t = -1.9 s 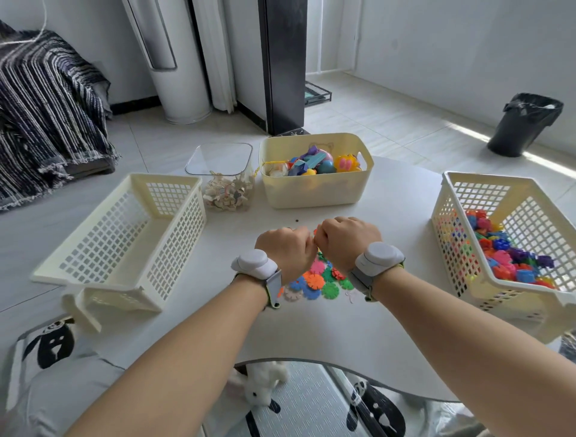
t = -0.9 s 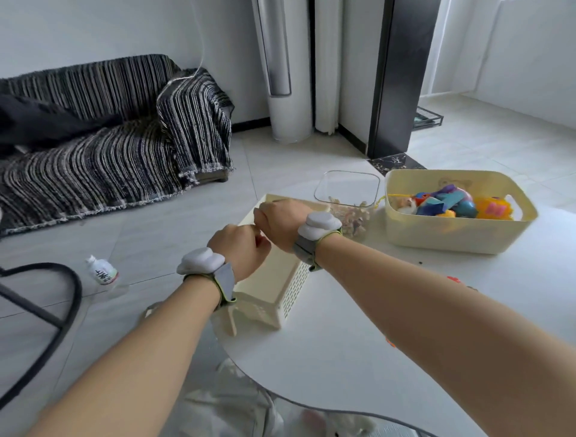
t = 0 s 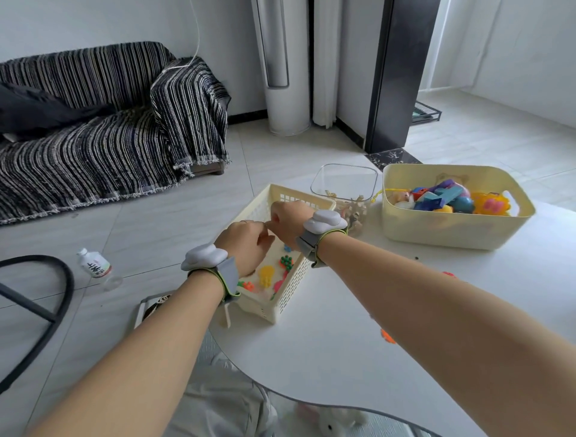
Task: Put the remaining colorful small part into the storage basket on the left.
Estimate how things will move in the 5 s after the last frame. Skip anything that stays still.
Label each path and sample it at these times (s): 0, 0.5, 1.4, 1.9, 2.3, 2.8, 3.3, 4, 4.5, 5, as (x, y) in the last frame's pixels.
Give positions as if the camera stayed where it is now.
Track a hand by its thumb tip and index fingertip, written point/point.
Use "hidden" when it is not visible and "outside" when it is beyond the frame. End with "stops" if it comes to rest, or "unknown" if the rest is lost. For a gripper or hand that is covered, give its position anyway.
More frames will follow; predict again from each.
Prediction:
handful of colorful snowflake discs: (448, 338) (448, 338) (448, 338) (438, 314) (441, 307) (448, 321) (449, 327) hidden hidden (439, 305)
left hand: (270, 231)/(266, 241) (269, 222)/(265, 242) (424, 320)/(414, 290) (441, 324)/(428, 277) (436, 307)/(432, 283) (436, 308)/(437, 282) (445, 310)/(435, 285) (430, 294)/(422, 289) (424, 298)/(415, 297) (433, 298)/(416, 292)
right hand: (268, 219)/(278, 223) (272, 207)/(271, 215) (421, 290)/(421, 268) (433, 297)/(428, 274) (440, 298)/(438, 295) (442, 301)/(439, 290) (447, 300)/(443, 303) (436, 299)/(442, 295) (434, 303)/(439, 299) (433, 290)/(440, 295)

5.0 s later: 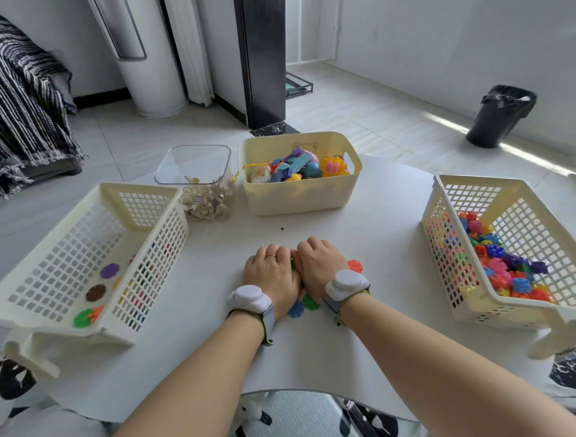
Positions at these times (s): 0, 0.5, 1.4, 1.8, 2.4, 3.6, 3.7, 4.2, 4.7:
handful of colorful snowflake discs: (296, 270) (297, 274) (297, 271) (292, 258) (186, 231) (78, 272) (96, 297) stops
left hand: (293, 265)/(283, 262) (286, 262)/(278, 265) (286, 257)/(279, 273) (286, 237)/(279, 250) (165, 196)/(162, 230) (34, 237)/(36, 253) (37, 239)/(37, 250) (50, 220)/(50, 239) (189, 217)/(188, 200)
right hand: (295, 256)/(303, 259) (290, 246)/(304, 256) (286, 243)/(308, 259) (287, 230)/(309, 253) (176, 185)/(203, 211) (84, 231)/(83, 225) (82, 235)/(73, 220) (91, 229)/(81, 226) (213, 215)/(204, 212)

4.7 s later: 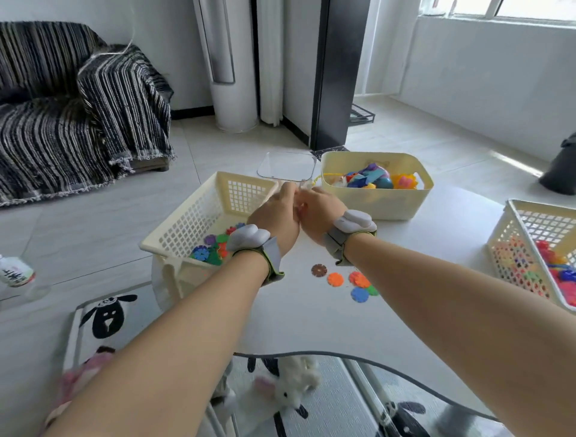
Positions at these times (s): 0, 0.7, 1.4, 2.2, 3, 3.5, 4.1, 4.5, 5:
small handful of colorful snowflake discs: hidden (363, 269) (371, 275) (364, 267) (362, 277) (348, 253) (217, 200) (201, 207) (213, 248)
left hand: (293, 200)/(292, 188) (373, 286)/(345, 240) (365, 274)/(369, 250) (363, 269)/(357, 254) (359, 274)/(346, 286) (347, 239)/(338, 246) (207, 175)/(198, 201) (188, 186)/(184, 210) (197, 190)/(193, 211)
right hand: (305, 204)/(297, 201) (370, 269)/(383, 242) (365, 278)/(369, 250) (366, 268)/(358, 249) (368, 270)/(380, 282) (348, 246)/(358, 256) (219, 184)/(230, 198) (198, 193)/(208, 207) (210, 194)/(205, 196)

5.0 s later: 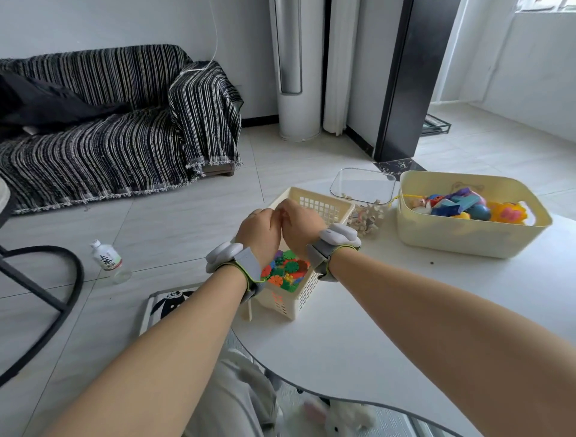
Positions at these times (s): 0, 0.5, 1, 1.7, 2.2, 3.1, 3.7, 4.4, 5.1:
brown snowflake disc: hidden (387, 314) (387, 314) (387, 314) (391, 316) (404, 333) (400, 326) (396, 323) (389, 313)
green snowflake disc: hidden hidden hidden hidden hidden (449, 335) (459, 345) (451, 338) (428, 332)
left hand: (273, 207)/(268, 229) (364, 238)/(361, 238) (409, 324)/(394, 291) (391, 316)/(386, 293) (393, 315)/(385, 301) (414, 337)/(410, 321) (411, 334)/(402, 317) (407, 329)/(387, 312) (398, 321)/(390, 317)
right hand: (286, 212)/(279, 214) (366, 247)/(360, 237) (419, 331)/(420, 310) (449, 366)/(446, 345) (461, 333)/(458, 319) (447, 334)/(449, 321) (452, 345)/(455, 324) (446, 337)/(452, 327) (421, 332)/(424, 320)

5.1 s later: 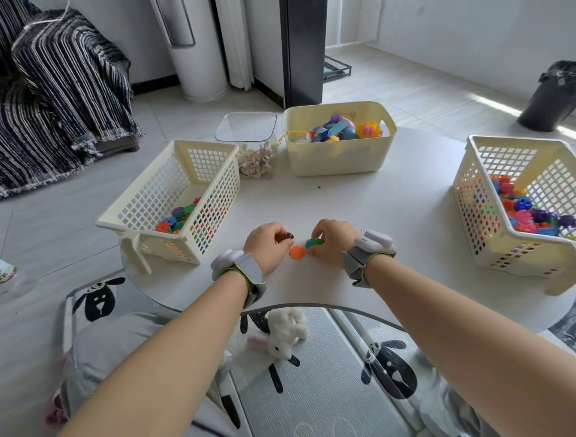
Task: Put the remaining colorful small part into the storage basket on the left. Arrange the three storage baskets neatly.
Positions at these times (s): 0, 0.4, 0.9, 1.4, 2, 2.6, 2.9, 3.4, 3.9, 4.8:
cream lattice basket with handle: (177, 201) (177, 201) (177, 201) (177, 201) (177, 201) (177, 201) (176, 201) (213, 204) (241, 204) (280, 192)
yellow plastic bin of toys: (338, 139) (338, 139) (338, 139) (338, 139) (338, 139) (338, 139) (338, 139) (338, 139) (348, 148) (387, 168)
brown snowflake disc: (285, 236) (294, 248) (293, 247) (288, 234) hidden hidden hidden hidden hidden hidden
orange snowflake disc: (297, 252) (298, 250) (296, 249) (292, 237) (237, 218) (181, 199) hidden hidden hidden hidden
blue snowflake disc: (310, 245) (311, 245) (312, 244) (309, 237) (205, 176) hidden hidden hidden hidden hidden
green snowflake disc: (315, 241) (317, 242) (316, 242) (315, 236) (212, 173) hidden hidden hidden hidden hidden
left hand: (291, 240)/(286, 239) (301, 251)/(293, 244) (299, 248)/(290, 239) (293, 237)/(294, 236) (191, 170)/(190, 167) (173, 185)/(171, 178) (196, 203)/(196, 205) (243, 198)/(237, 205) (283, 199)/(276, 204) (333, 176)/(322, 182)
right hand: (309, 243)/(312, 233) (312, 248)/(316, 241) (314, 246)/(316, 240) (309, 237)/(315, 239) (216, 177)/(207, 173) (208, 175)/(188, 165) (227, 175)/(206, 163) (352, 162)/(348, 128) (356, 164)/(346, 154) (356, 211)/(356, 215)

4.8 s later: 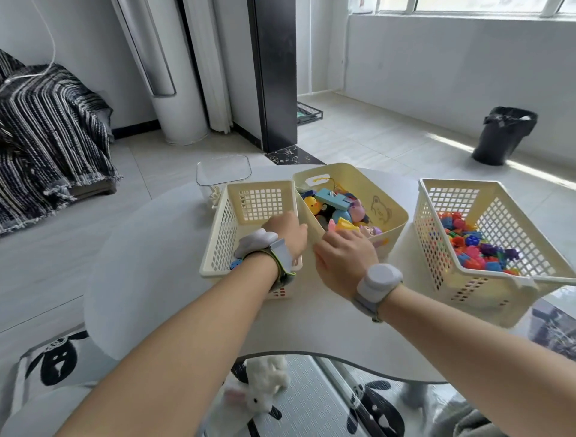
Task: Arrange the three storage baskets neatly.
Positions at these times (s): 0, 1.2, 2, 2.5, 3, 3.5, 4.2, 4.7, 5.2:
cream lattice basket with handle: (255, 234) (255, 237) (255, 237) (255, 237) (255, 237) (274, 233) (279, 217) (273, 212) (273, 212)
yellow plastic bin of toys: (348, 212) (349, 215) (349, 215) (349, 215) (348, 215) (359, 218) (363, 210) (353, 204) (353, 204)
left hand: (300, 221)/(290, 226) (300, 220)/(287, 225) (301, 221)/(287, 225) (302, 216)/(288, 223) (293, 223)/(289, 232) (315, 224)/(310, 232) (322, 202)/(312, 213) (242, 180)/(252, 168) (225, 193)/(227, 179)
right hand: (322, 254)/(323, 257) (320, 278)/(326, 278) (325, 279)/(325, 276) (317, 271)/(324, 266) (352, 210)/(337, 192) (331, 238)/(331, 245) (331, 229)/(329, 244) (296, 259)/(296, 232) (291, 241)/(303, 237)

